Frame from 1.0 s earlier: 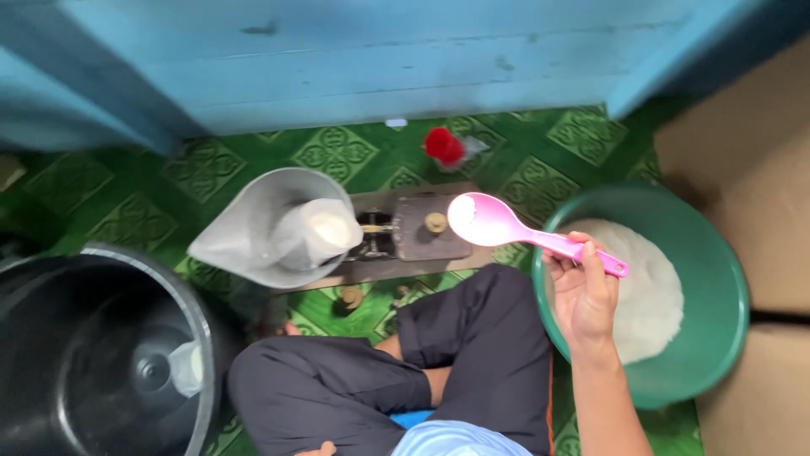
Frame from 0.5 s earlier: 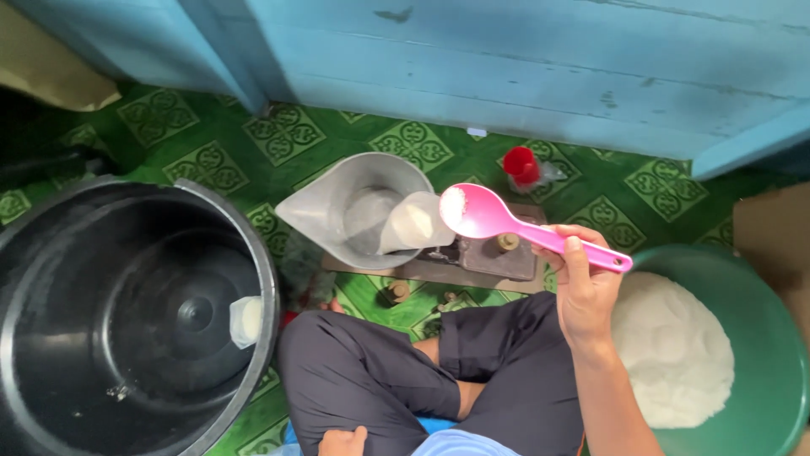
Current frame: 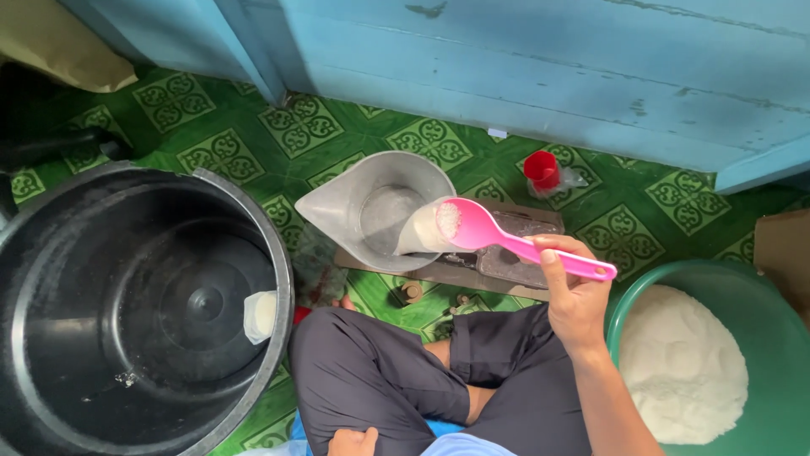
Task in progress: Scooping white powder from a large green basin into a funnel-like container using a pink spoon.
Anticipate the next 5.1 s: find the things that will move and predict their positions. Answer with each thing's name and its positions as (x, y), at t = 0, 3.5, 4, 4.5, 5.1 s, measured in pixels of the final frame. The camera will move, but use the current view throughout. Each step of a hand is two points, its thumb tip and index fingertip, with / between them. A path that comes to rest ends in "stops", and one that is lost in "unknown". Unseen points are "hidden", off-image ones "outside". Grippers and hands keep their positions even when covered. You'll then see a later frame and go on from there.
pink plastic spoon: (510, 242) (755, 366) (620, 279) (540, 242) (498, 238)
right hand: (544, 256)/(541, 244) outside (698, 299)/(677, 286) (587, 247)/(575, 245) (513, 238)/(523, 240)

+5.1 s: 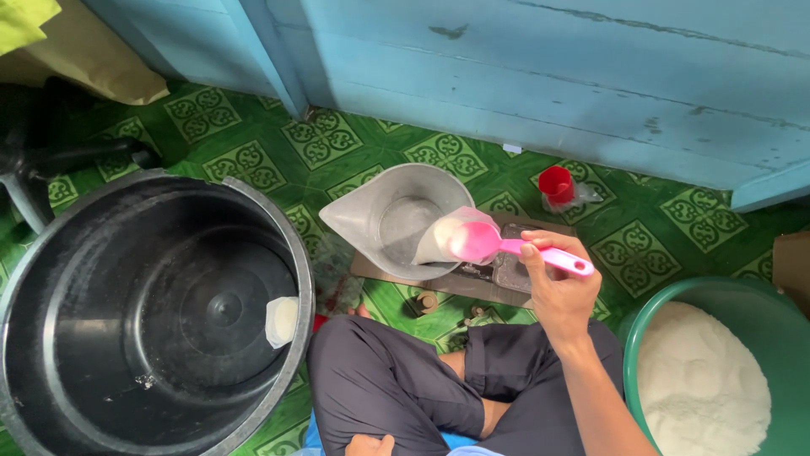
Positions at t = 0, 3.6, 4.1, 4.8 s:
pink plastic spoon: (509, 246) (760, 447) (790, 417) (599, 292)
right hand: (524, 245)/(533, 248) outside outside (631, 324)/(639, 299)

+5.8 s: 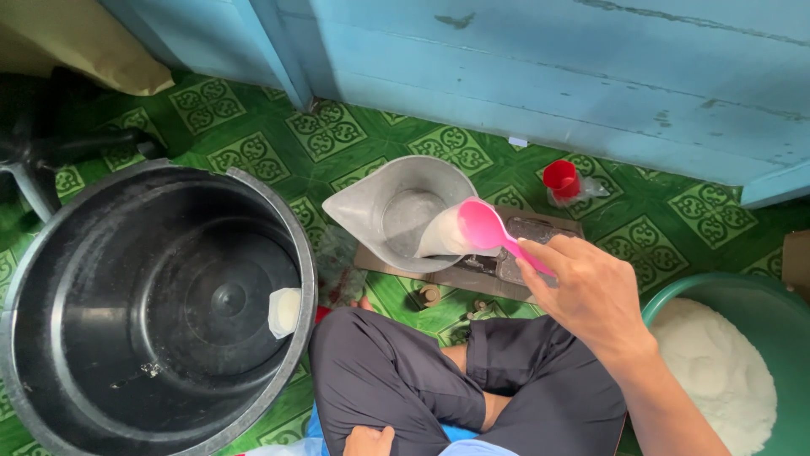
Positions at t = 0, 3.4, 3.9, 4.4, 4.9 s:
pink plastic spoon: (508, 242) (748, 427) (752, 389) (578, 331) (392, 346)
right hand: (530, 258)/(526, 242) outside/(752, 442) (765, 430)/(769, 410) (616, 367)/(611, 341) (429, 362)/(421, 343)

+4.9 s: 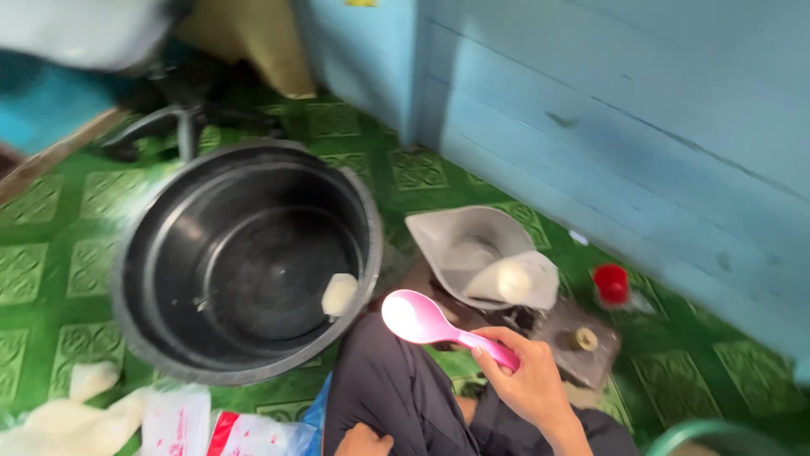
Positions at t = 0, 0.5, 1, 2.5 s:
pink plastic spoon: (452, 333) (367, 322) (338, 334) (631, 324)
right hand: (481, 357)/(476, 340) (393, 339)/(392, 328) (365, 352)/(364, 340) (654, 363)/(666, 342)

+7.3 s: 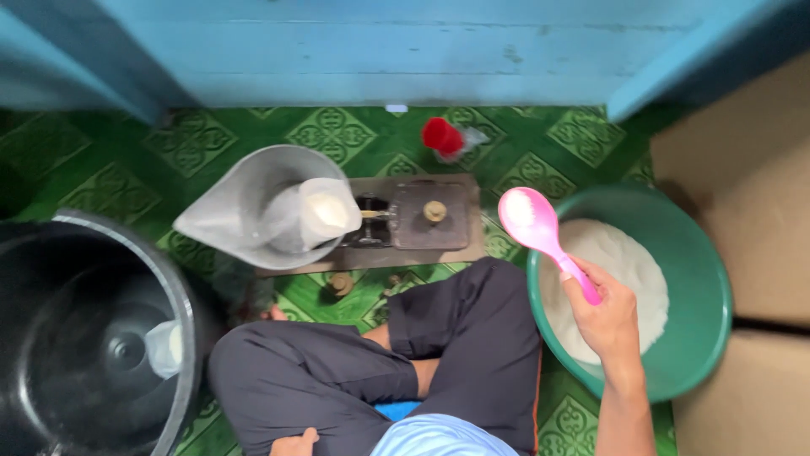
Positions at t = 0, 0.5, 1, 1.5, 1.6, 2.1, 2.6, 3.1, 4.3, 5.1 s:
pink plastic spoon: (553, 250) (380, 218) (353, 215) (336, 213) (343, 213) (480, 213) (609, 271) (576, 284) (449, 179) (323, 221)
right hand: (567, 280)/(567, 263) (403, 246)/(404, 220) (377, 242)/(375, 213) (363, 240)/(355, 216) (370, 243)/(367, 214) (496, 249)/(497, 228) (599, 309)/(608, 286) (577, 325)/(579, 294) (497, 217)/(502, 198) (348, 231)/(348, 217)

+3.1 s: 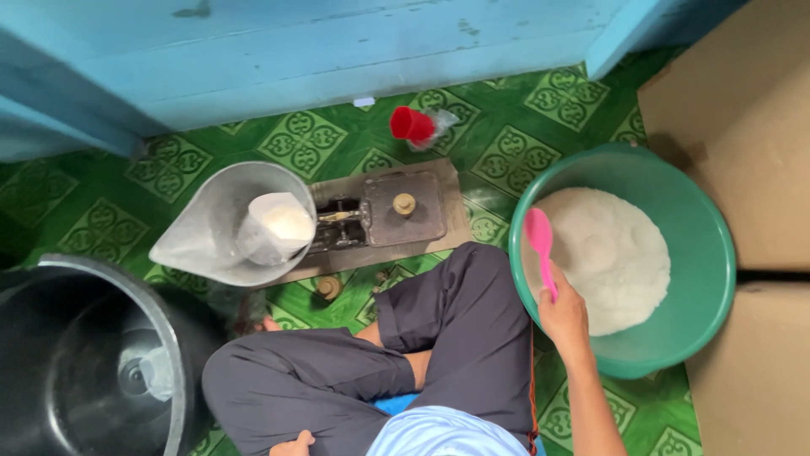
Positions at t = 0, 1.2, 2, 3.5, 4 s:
pink plastic spoon: (544, 253) (372, 173) (250, 238) (288, 217) (294, 208)
right hand: (550, 295)/(549, 263) (422, 205)/(427, 185) (275, 244)/(271, 230) (326, 219)/(325, 200) (339, 211)/(339, 191)

